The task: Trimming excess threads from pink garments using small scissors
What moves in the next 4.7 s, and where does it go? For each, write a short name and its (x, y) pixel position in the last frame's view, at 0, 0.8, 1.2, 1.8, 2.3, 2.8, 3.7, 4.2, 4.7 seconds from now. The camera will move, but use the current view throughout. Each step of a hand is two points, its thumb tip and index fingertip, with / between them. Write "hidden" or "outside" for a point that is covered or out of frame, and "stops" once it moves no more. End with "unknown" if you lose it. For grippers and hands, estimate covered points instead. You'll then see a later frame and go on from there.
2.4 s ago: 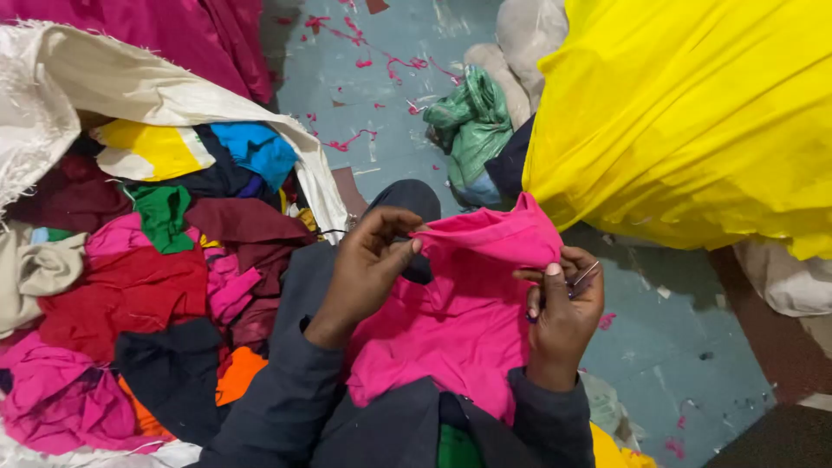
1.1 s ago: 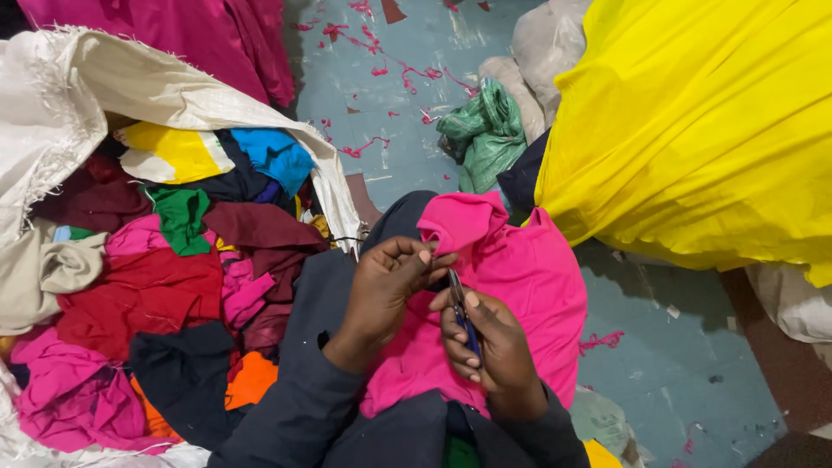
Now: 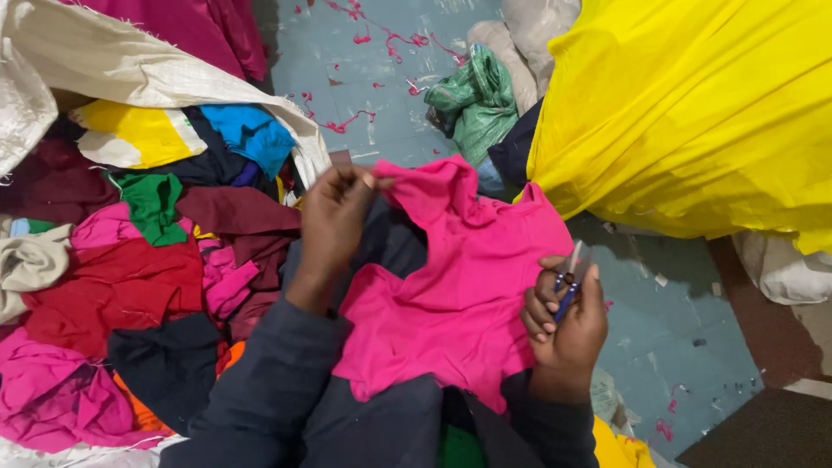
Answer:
pink T-shirt: (462, 279) (461, 277) (466, 272) (463, 280) (461, 271) (466, 256) (440, 264) (456, 267) (466, 278)
small blue-handled thread snips: (569, 282) (559, 302) (528, 304) (523, 304) (522, 298) (439, 266) (551, 307) (610, 328) (583, 336)
left hand: (376, 175)/(375, 177) (426, 254)/(424, 232) (412, 240)/(409, 237) (392, 223)/(393, 225) (404, 222)/(402, 223) (395, 223)/(393, 223) (330, 179)/(334, 165) (383, 281)/(385, 268) (368, 257)/(369, 263)
right hand: (596, 270)/(544, 261) (576, 285)/(541, 283) (536, 283)/(508, 284) (530, 285)/(504, 283) (530, 280)/(504, 275) (425, 273)/(433, 262) (453, 226)/(445, 230) (603, 322)/(584, 327) (560, 328)/(569, 351)

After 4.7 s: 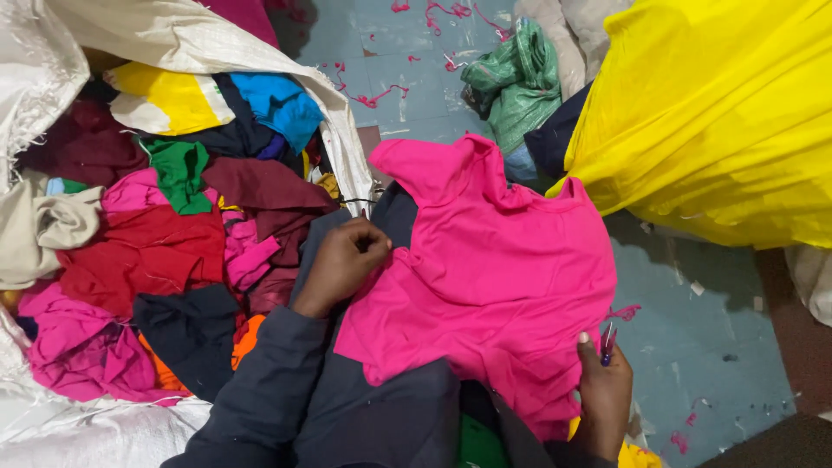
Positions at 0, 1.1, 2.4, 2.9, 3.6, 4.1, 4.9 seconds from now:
pink T-shirt: (487, 273) (492, 277) (504, 289) (508, 290) (461, 298) (434, 252) (404, 250)
small blue-handled thread snips: (607, 346) (615, 388) (636, 280) (612, 275) (572, 267) (525, 302) (531, 301)
left hand: (387, 243)/(387, 249) (406, 274)/(390, 256) (435, 265)/(415, 260) (432, 263)/(415, 260) (385, 245)/(391, 242) (497, 308)/(520, 281) (475, 280)/(473, 289)
right hand: (583, 334)/(589, 359) (599, 381)/(587, 371) (632, 263)/(623, 284) (617, 274)/(612, 272) (547, 262)/(549, 254) (499, 290)/(494, 289) (546, 277)/(524, 259)

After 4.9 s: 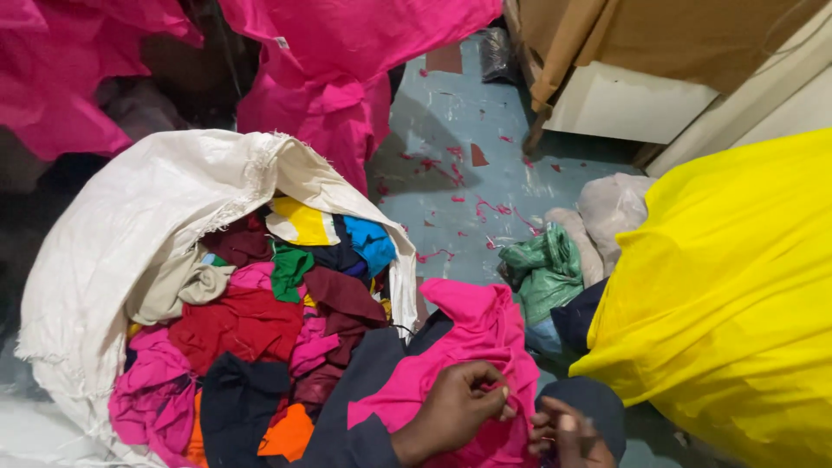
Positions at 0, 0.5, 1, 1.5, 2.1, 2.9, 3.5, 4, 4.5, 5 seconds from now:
pink T-shirt: (455, 351) (445, 365) (479, 364) (476, 356) (481, 359) (514, 423) (507, 436) (530, 397) (518, 393) (523, 389)
small blue-handled thread snips: (553, 442) (513, 445) (508, 435) (510, 422) (547, 423) hidden hidden outside outside outside
left hand: (508, 388)/(506, 395) (507, 378)/(500, 387) (506, 383)/(505, 385) (505, 382)/(504, 382) (508, 390)/(511, 391) (509, 381)/(489, 367) (550, 426)/(553, 407) (568, 461)/(595, 384) (588, 430)/(608, 384) (595, 429)/(603, 376)
right hand: (567, 417)/(547, 401) (528, 423)/(488, 435) (520, 417)/(490, 432) (523, 404)/(506, 445) (558, 423)/(533, 408) outside outside (594, 430)/(627, 426) (639, 448)/(625, 428) (603, 433)/(610, 423)

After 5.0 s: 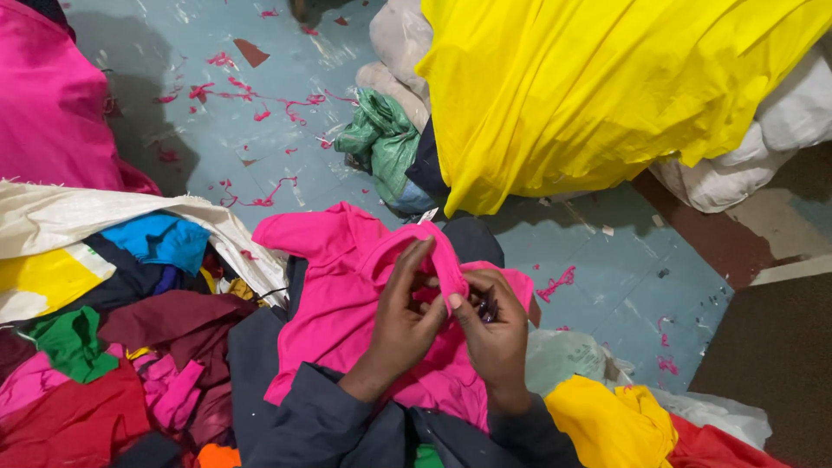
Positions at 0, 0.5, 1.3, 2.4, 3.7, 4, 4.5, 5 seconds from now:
small blue-handled thread snips: (485, 307) (487, 306) (491, 298) (495, 300) (491, 306) (495, 311) (519, 317) (463, 332)
left hand: (448, 292)/(432, 241) (453, 298)/(452, 274) (456, 295)/(454, 282) (437, 289)/(443, 281) (435, 293)/(439, 290) (456, 307)/(460, 299) (440, 285)/(444, 286) (440, 295)/(444, 292)
right hand: (452, 295)/(456, 279) (463, 292)/(454, 304) (465, 285)/(457, 285) (469, 287)/(467, 295) (475, 297)/(471, 298) (479, 299)/(474, 301) (549, 305)/(502, 271) (472, 314)/(443, 348)

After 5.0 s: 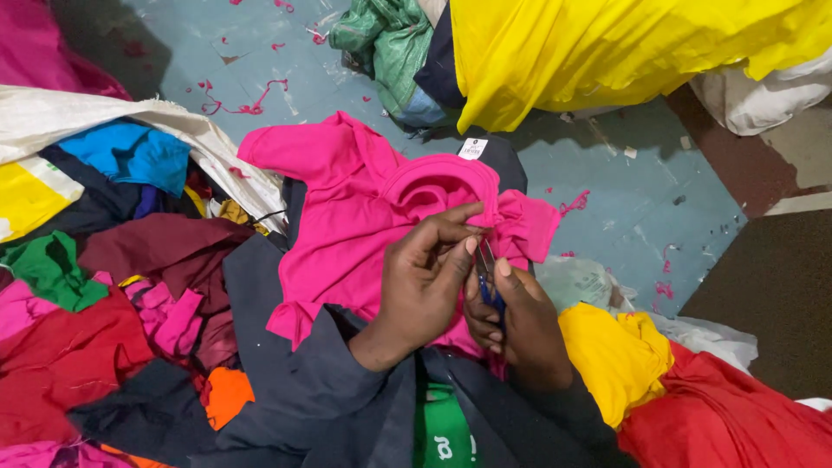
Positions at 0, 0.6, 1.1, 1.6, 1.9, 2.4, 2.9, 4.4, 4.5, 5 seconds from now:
pink T-shirt: (377, 234) (394, 228) (418, 239) (401, 229) (395, 234) (386, 235) (386, 232) (379, 227) stops
small blue-handled thread snips: (489, 279) (506, 272) (564, 247) (551, 243) (533, 243) (536, 240) (524, 251) (495, 275) (486, 269) (484, 264)
left hand: (468, 241)/(472, 237) (484, 251)/(495, 256) (443, 224)/(449, 227) (460, 244)/(501, 230) (486, 255)/(507, 210) (499, 260)/(492, 210) (490, 238)/(500, 221) (454, 209)/(456, 212) (455, 209)/(455, 214) (450, 223)/(451, 230)
right hand: (502, 260)/(464, 295) (524, 253)/(491, 299) (536, 237)/(532, 240) (547, 241)/(527, 246) (508, 236)/(525, 226) (508, 246)/(505, 242) (493, 251)/(485, 228) (512, 249)/(462, 281) (498, 247)/(460, 275) (500, 242)/(461, 275)

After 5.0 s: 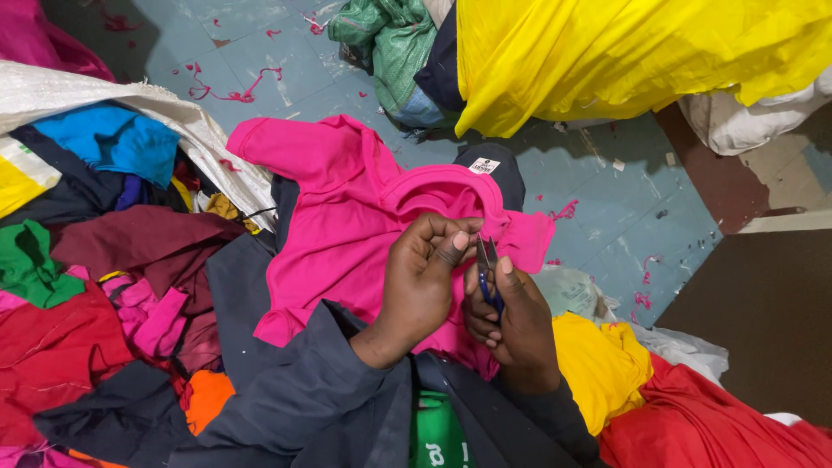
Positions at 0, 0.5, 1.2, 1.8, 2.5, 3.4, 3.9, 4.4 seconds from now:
pink T-shirt: (383, 234) (384, 231) (418, 257) (414, 252) (421, 249) (427, 247) (421, 248) (420, 246)
small blue-handled thread snips: (489, 277) (514, 275) (567, 255) (570, 226) (528, 234) (502, 207) (511, 210) (501, 206)
left hand: (456, 234)/(457, 241) (462, 242)/(465, 252) (363, 155)/(408, 129) (420, 192)/(415, 134) (449, 193)/(442, 170) (445, 208)/(443, 213) (464, 224)/(466, 197) (447, 216)/(449, 220)
right hand: (506, 256)/(464, 287) (537, 262)/(489, 287) (538, 245)/(537, 250) (550, 217)/(546, 220) (506, 217)/(494, 210) (463, 202)/(469, 194) (471, 205)/(474, 199) (472, 200)/(478, 213)

